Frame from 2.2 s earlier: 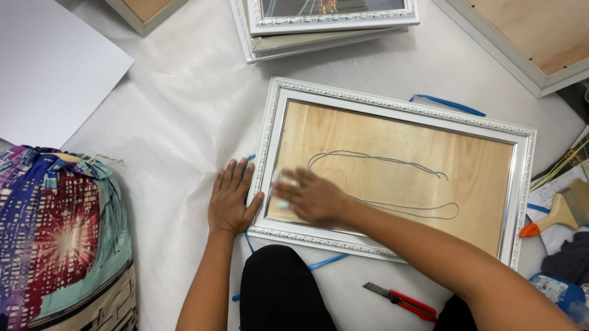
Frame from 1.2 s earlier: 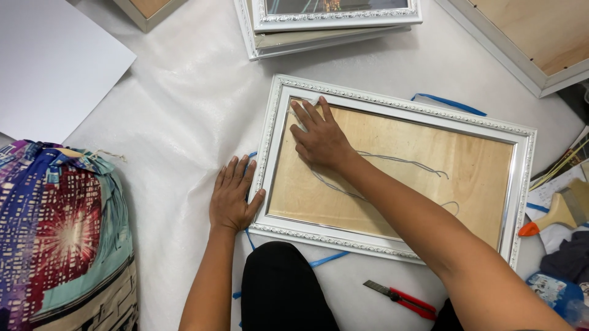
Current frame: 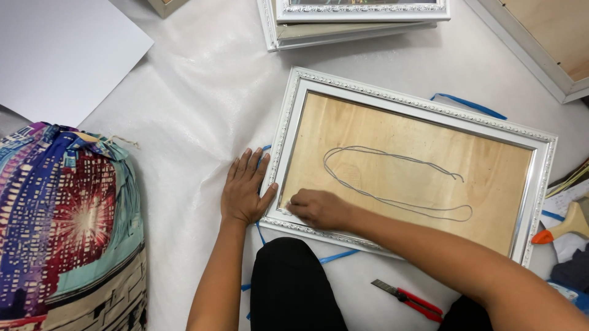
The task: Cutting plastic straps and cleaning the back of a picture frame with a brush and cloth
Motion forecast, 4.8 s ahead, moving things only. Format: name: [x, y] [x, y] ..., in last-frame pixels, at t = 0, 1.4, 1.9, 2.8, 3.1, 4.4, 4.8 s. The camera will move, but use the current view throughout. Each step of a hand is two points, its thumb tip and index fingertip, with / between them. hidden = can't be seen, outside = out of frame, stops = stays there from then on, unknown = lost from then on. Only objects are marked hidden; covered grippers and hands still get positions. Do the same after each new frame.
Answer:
small crumpled white tissue wad: [288, 207] [363, 120] [357, 188] [412, 121] [389, 230] [432, 222] [473, 132]
right hand: [295, 208]/[295, 205] [364, 126]/[363, 127] [367, 186]/[363, 185] [417, 124]/[414, 128] [398, 229]/[394, 227] [444, 222]/[435, 217] [483, 139]/[473, 134]

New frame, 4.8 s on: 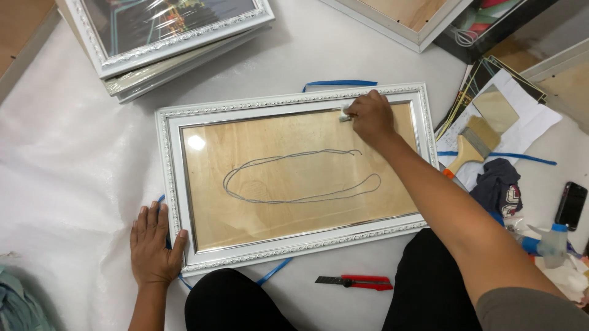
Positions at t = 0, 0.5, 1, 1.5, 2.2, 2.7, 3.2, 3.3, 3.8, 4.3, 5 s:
small crumpled white tissue wad: [346, 114] [365, 171] [377, 215] [387, 127] [394, 112] [405, 161] [404, 189] [405, 209] [377, 134] [353, 129] [320, 150]
right hand: [356, 117]/[347, 115] [372, 167]/[364, 167] [386, 208]/[377, 208] [396, 129]/[390, 129] [400, 115]/[395, 114] [409, 156]/[404, 157] [414, 189]/[411, 187] [416, 207]/[413, 205] [387, 138]/[381, 137] [358, 129]/[353, 129] [325, 147]/[320, 146]

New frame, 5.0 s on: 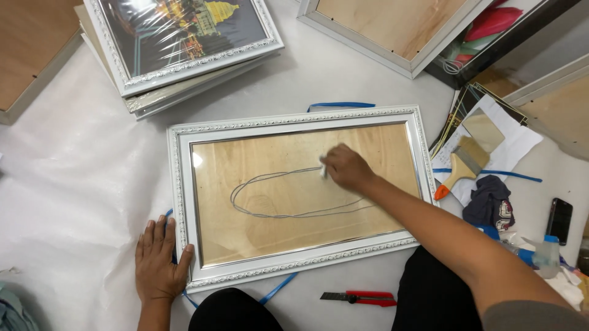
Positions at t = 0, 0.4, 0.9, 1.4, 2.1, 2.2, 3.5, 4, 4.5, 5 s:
small crumpled white tissue wad: [323, 166] [315, 204] [293, 141] [289, 241] [261, 238] [250, 187] [204, 269] [325, 243] [385, 220] [202, 272]
right hand: [328, 164]/[323, 163] [322, 202]/[319, 204] [300, 140]/[295, 141] [292, 230]/[290, 228] [263, 229]/[264, 229] [258, 185]/[256, 182] [206, 269]/[204, 267] [336, 245]/[329, 246] [389, 228]/[389, 226] [212, 273]/[207, 271]

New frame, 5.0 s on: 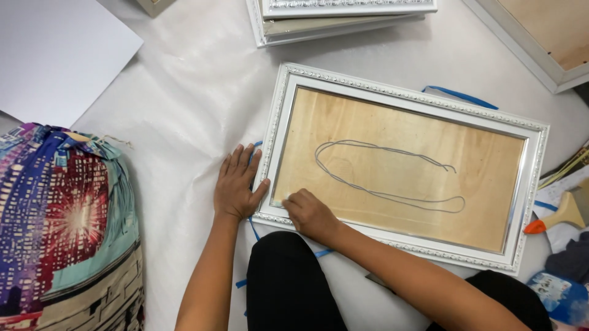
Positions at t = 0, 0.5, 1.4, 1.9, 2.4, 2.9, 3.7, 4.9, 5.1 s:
small crumpled white tissue wad: [281, 202] [294, 103] [512, 128] [510, 131] [354, 111] [455, 126] [538, 116] [520, 116] [531, 122]
right hand: [289, 207]/[285, 203] [299, 102]/[299, 101] [519, 133]/[515, 126] [505, 143]/[507, 139] [363, 122]/[361, 111] [467, 133]/[466, 122] [551, 119]/[546, 115] [528, 119]/[522, 111] [539, 125]/[536, 121]

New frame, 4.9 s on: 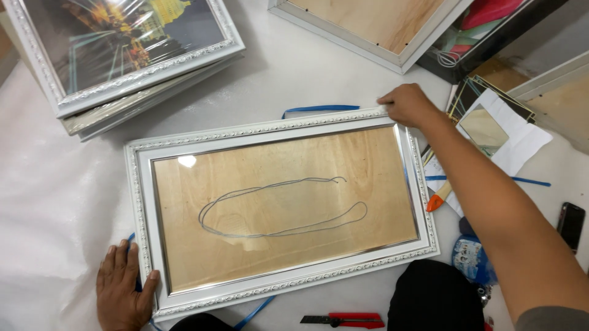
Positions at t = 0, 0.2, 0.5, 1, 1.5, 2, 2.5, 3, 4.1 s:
small crumpled white tissue wad: [384, 108] [396, 108] [358, 111] hidden hidden hidden hidden hidden [263, 317]
left hand: [155, 274]/[132, 247] [155, 273]/[132, 245] [153, 271]/[130, 243] [148, 275]/[124, 250] [140, 278]/[117, 253] [109, 286]/[95, 261] [101, 288]/[89, 267] outside/[102, 325] [155, 329]/[115, 315]
right hand: [390, 109]/[384, 102] [402, 110]/[401, 106] [365, 113]/[367, 111] [273, 121]/[276, 118] [173, 134]/[173, 138] [137, 152]/[137, 149] [137, 208]/[141, 206] [144, 298]/[150, 295] [263, 320]/[275, 317]

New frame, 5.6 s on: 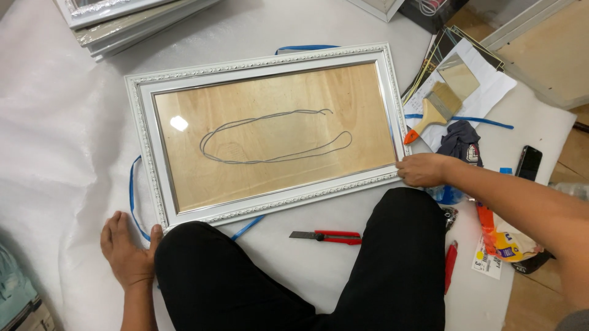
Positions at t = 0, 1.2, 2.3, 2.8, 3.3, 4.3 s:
small crumpled white tissue wad: [399, 167] [406, 151] [376, 57] [415, 151] stops
flat folded white tissue sheet: hidden hidden hidden hidden [526, 225] [333, 158]
left hand: [158, 225]/[123, 214] [147, 224]/[120, 217] [139, 235]/[111, 227] unknown
right hand: [411, 179]/[413, 179] [418, 151]/[420, 150] [382, 58]/[379, 51] [424, 155]/[428, 143] [512, 219]/[504, 232] [368, 162]/[366, 169]

